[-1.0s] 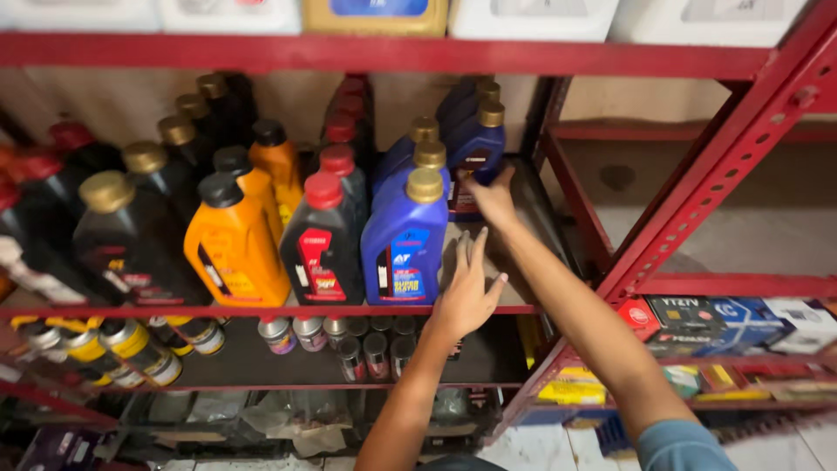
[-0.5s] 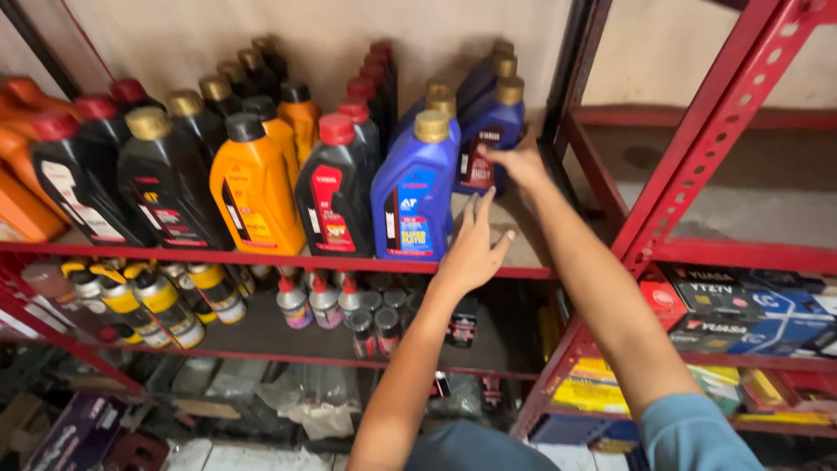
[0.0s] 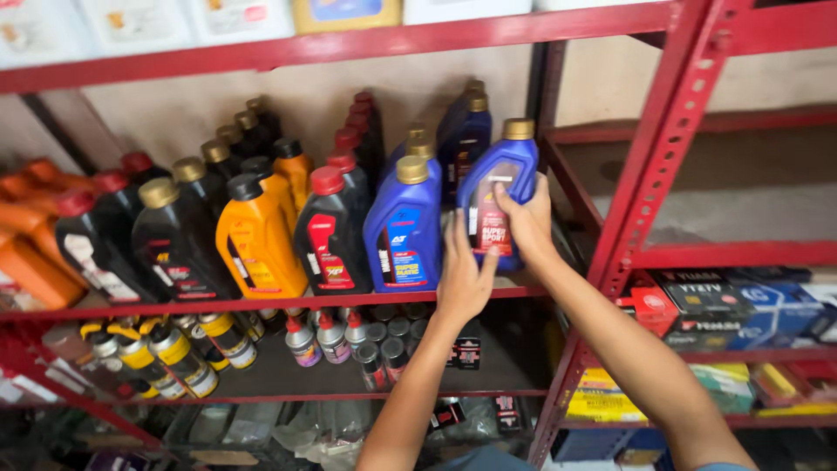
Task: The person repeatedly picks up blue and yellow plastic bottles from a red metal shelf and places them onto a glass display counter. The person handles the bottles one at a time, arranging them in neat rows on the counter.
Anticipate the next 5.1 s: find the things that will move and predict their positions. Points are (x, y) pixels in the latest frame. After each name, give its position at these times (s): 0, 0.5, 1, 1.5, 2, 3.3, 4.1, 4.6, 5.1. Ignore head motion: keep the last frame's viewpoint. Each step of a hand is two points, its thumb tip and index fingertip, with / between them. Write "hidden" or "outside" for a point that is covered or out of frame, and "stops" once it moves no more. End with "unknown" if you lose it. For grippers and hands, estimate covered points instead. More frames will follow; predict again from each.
blue Yamaha oil bottle with gold cap and dark red label: (498, 200) (532, 275) (574, 360) (561, 402) outside hidden hidden hidden hidden
left hand: (497, 246)/(457, 210) (513, 311)/(477, 272) (537, 370)/(532, 319) (530, 394)/(559, 365) outside unknown
right hand: (496, 184)/(516, 171) (543, 275)/(561, 202) (575, 401)/(612, 337) (532, 451)/(613, 447) outside unknown

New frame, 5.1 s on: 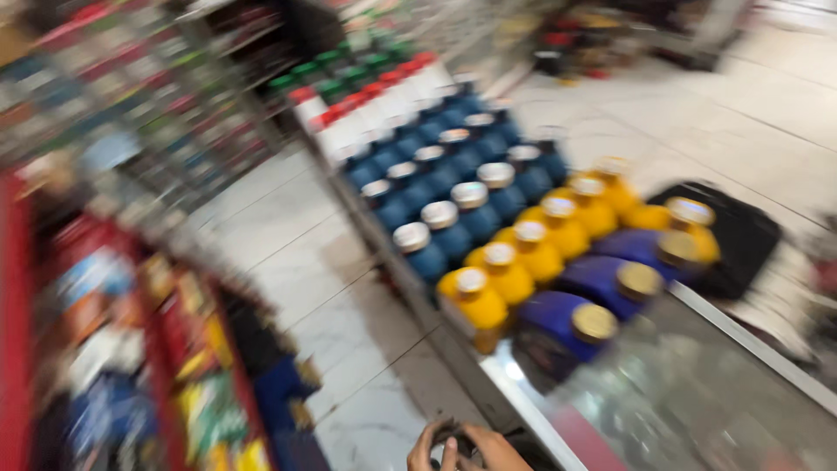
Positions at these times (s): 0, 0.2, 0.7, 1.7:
left hand: (453, 432)/(448, 413) (418, 469)/(407, 450) outside outside
right hand: (453, 454)/(453, 427) (434, 468)/(430, 444) outside outside

